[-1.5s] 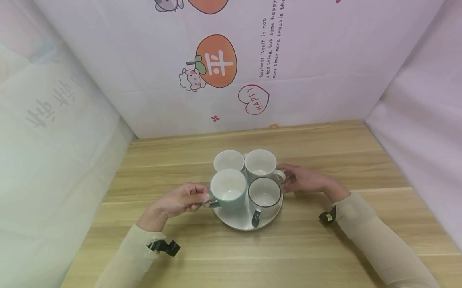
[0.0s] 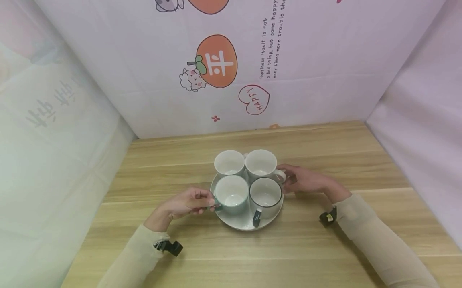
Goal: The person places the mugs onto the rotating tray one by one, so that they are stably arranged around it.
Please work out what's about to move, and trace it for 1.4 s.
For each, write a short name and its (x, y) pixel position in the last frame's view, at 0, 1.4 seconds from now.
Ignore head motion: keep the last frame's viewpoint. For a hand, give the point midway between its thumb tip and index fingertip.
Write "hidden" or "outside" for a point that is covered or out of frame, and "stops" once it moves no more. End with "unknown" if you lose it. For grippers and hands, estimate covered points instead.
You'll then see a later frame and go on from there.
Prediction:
left hand: (219, 206) (212, 199)

